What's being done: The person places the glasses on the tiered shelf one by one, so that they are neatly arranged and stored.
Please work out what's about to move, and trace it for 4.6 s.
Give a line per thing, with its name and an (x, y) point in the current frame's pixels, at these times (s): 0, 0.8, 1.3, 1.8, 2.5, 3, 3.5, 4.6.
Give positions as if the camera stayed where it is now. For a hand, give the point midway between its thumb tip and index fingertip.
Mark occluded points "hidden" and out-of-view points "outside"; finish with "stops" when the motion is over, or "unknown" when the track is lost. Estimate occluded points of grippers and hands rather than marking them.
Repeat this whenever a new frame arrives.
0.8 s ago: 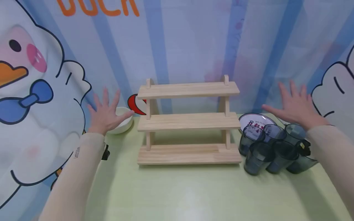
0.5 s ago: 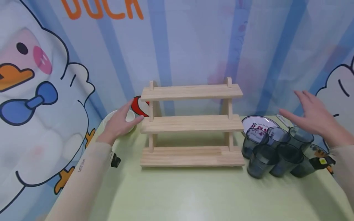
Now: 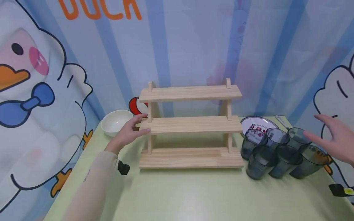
dark blue-gray glass: (310, 161) (310, 161) (310, 162) (310, 162) (318, 164) (312, 147) (305, 125) (213, 104)
right hand: (301, 121) (307, 147) (298, 150) (297, 150) (311, 151) unknown

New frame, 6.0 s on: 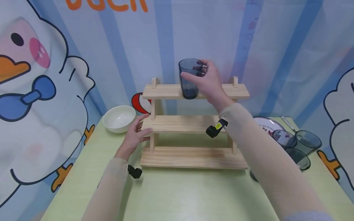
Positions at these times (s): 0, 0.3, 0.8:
dark blue-gray glass: (190, 79) (187, 77) (183, 75)

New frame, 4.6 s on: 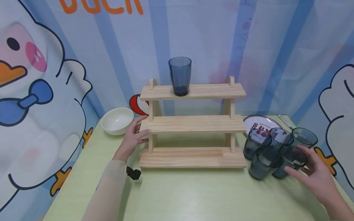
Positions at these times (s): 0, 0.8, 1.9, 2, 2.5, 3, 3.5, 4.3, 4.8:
dark blue-gray glass: (290, 162) (290, 162) (304, 168) (306, 168) (319, 163) (312, 146) (290, 126) (246, 101) (229, 90)
right hand: (281, 150) (277, 152) (293, 155) (296, 155) (306, 150) (302, 135) (281, 117) (240, 95) (223, 85)

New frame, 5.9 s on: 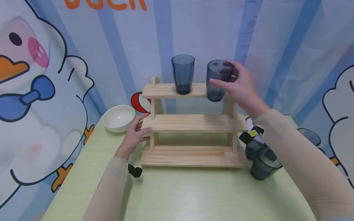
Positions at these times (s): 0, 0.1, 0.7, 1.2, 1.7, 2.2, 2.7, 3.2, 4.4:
dark blue-gray glass: (218, 80) (218, 80) (213, 76) (211, 74) stops
right hand: (213, 74) (213, 73) (210, 68) (207, 66) (208, 65) (218, 69) (234, 78) (248, 91) (267, 134)

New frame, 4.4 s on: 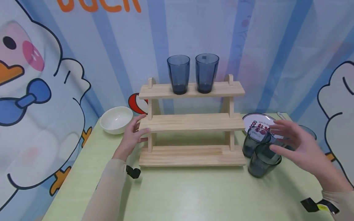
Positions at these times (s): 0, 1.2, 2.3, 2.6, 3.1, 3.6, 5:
dark blue-gray glass: (264, 161) (264, 161) (264, 162) (264, 164) (267, 164) (261, 156) (211, 121)
right hand: (263, 131) (260, 148) (257, 151) (257, 152) (259, 153) (255, 145) (207, 112)

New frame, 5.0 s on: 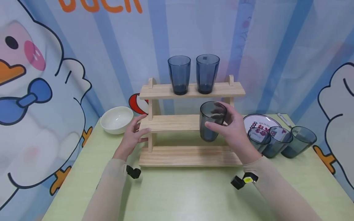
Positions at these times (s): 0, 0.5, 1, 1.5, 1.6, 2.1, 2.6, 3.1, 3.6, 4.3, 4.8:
dark blue-gray glass: (212, 122) (197, 115) (186, 112) (182, 110) stops
right hand: (208, 112) (193, 106) (183, 104) (180, 101) (180, 101) (179, 101) (186, 104) (201, 113) (231, 118) (284, 121) (298, 128)

